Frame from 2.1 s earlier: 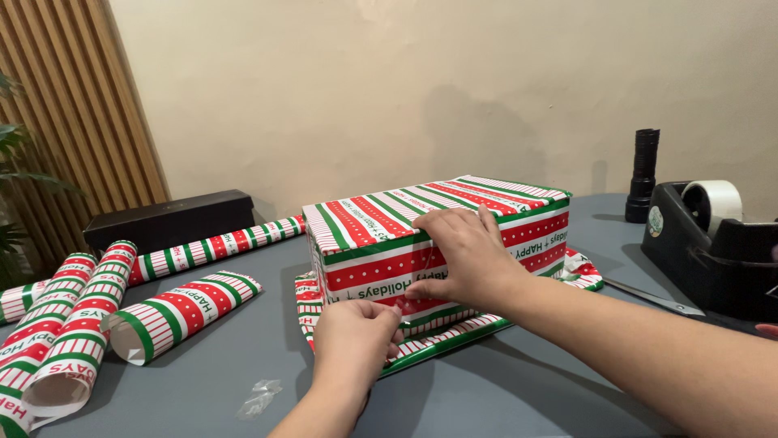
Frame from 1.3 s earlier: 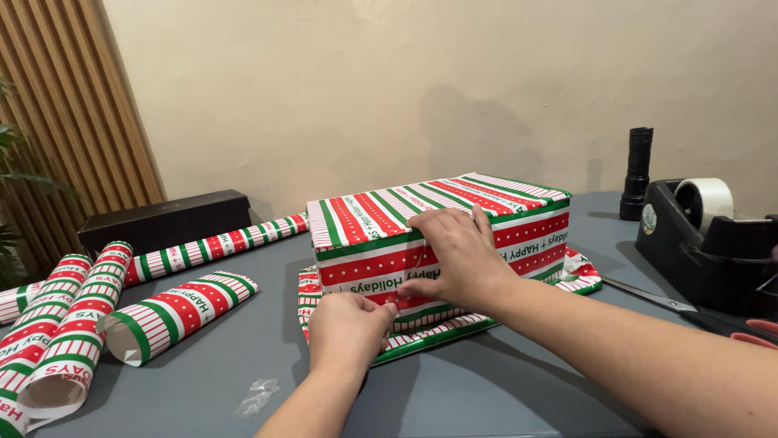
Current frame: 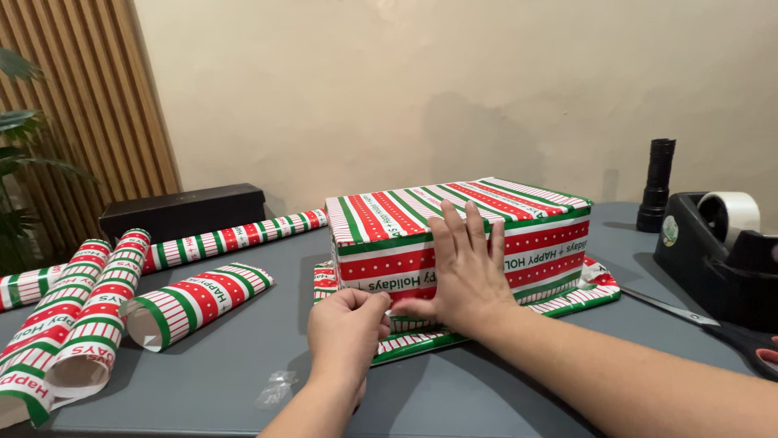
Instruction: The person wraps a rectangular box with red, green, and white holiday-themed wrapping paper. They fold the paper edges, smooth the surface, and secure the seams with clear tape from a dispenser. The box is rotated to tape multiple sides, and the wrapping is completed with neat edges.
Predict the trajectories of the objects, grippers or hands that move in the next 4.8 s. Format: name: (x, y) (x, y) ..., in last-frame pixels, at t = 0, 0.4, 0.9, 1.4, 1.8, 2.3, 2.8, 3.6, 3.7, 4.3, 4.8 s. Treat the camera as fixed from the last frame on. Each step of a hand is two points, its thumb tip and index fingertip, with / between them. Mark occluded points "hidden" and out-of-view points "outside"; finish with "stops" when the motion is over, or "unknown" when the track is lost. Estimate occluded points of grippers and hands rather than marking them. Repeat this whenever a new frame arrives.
box wrapped in striped holiday paper: (456, 249) (452, 248) (455, 249) (454, 249) (456, 248) (431, 249) stops
flat lid wrapped in striped holiday paper: (456, 333) (456, 333) (456, 333) (456, 333) (456, 333) (452, 326) (465, 315) stops
left hand: (385, 295)/(385, 310) (353, 279)/(358, 286) (383, 323)/(331, 261) (373, 319)/(333, 262) (366, 322)/(335, 265) (383, 320)/(346, 286) (387, 329)/(348, 285) (382, 324)/(348, 295) (383, 324)/(347, 299) (384, 323)/(348, 287) (384, 322)/(348, 287)
right hand: (399, 313)/(437, 213) (406, 332)/(430, 211) (403, 321)/(433, 212) (409, 320)/(431, 212) (415, 313)/(432, 213) (431, 317)/(439, 213) (429, 312)/(442, 206) outside outside outside (777, 240)/(777, 257)

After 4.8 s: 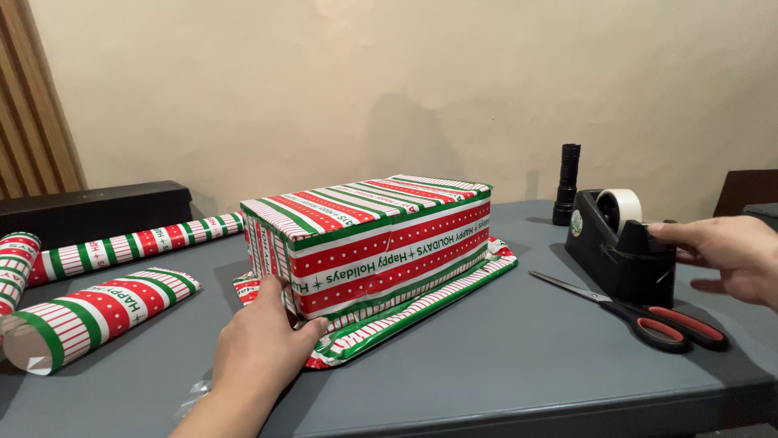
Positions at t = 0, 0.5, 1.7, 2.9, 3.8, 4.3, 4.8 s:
piece of clear tape: (653, 231) (654, 253) (333, 320) (324, 328) (329, 324) hidden hidden
left hand: (321, 326)/(281, 293) (320, 328)/(282, 294) (315, 330)/(286, 302) (313, 326)/(288, 299) (316, 320)/(289, 304) stops
right hand: (656, 230)/(657, 245) (655, 246)/(659, 256) (349, 320)/(344, 295) (330, 319)/(341, 293) (333, 320)/(352, 281) (340, 322)/(347, 226) (346, 323)/(351, 220)

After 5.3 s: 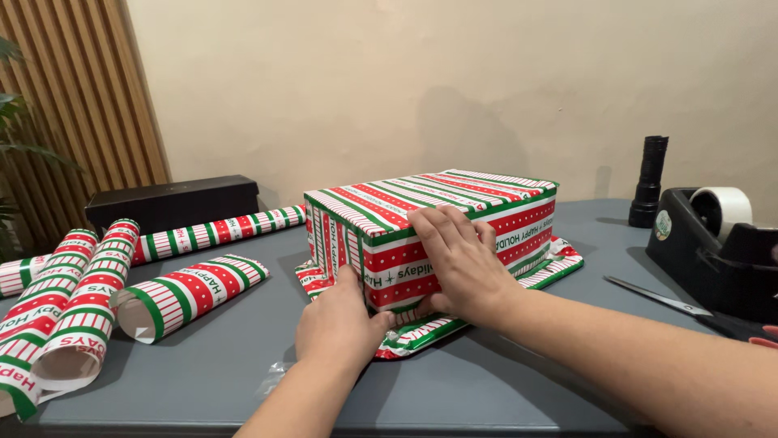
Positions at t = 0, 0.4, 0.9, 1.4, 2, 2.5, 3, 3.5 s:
box wrapped in striped holiday paper: (429, 240) (425, 241) (423, 241) (413, 237) (412, 235) (426, 209) (433, 199) (449, 205)
left hand: (391, 320)/(352, 291) (384, 321)/(348, 291) (391, 301)/(335, 263) (316, 279)/(308, 270) (340, 215)/(326, 211) (332, 241)/(294, 201) (334, 290)/(281, 225) (322, 300)/(297, 257)
right hand: (433, 303)/(412, 213) (458, 291)/(435, 199) (543, 218)/(565, 216) (546, 205)/(549, 214) (509, 209)/(505, 190) (566, 211)/(550, 207) (603, 238)/(598, 218) (632, 243)/(623, 233)

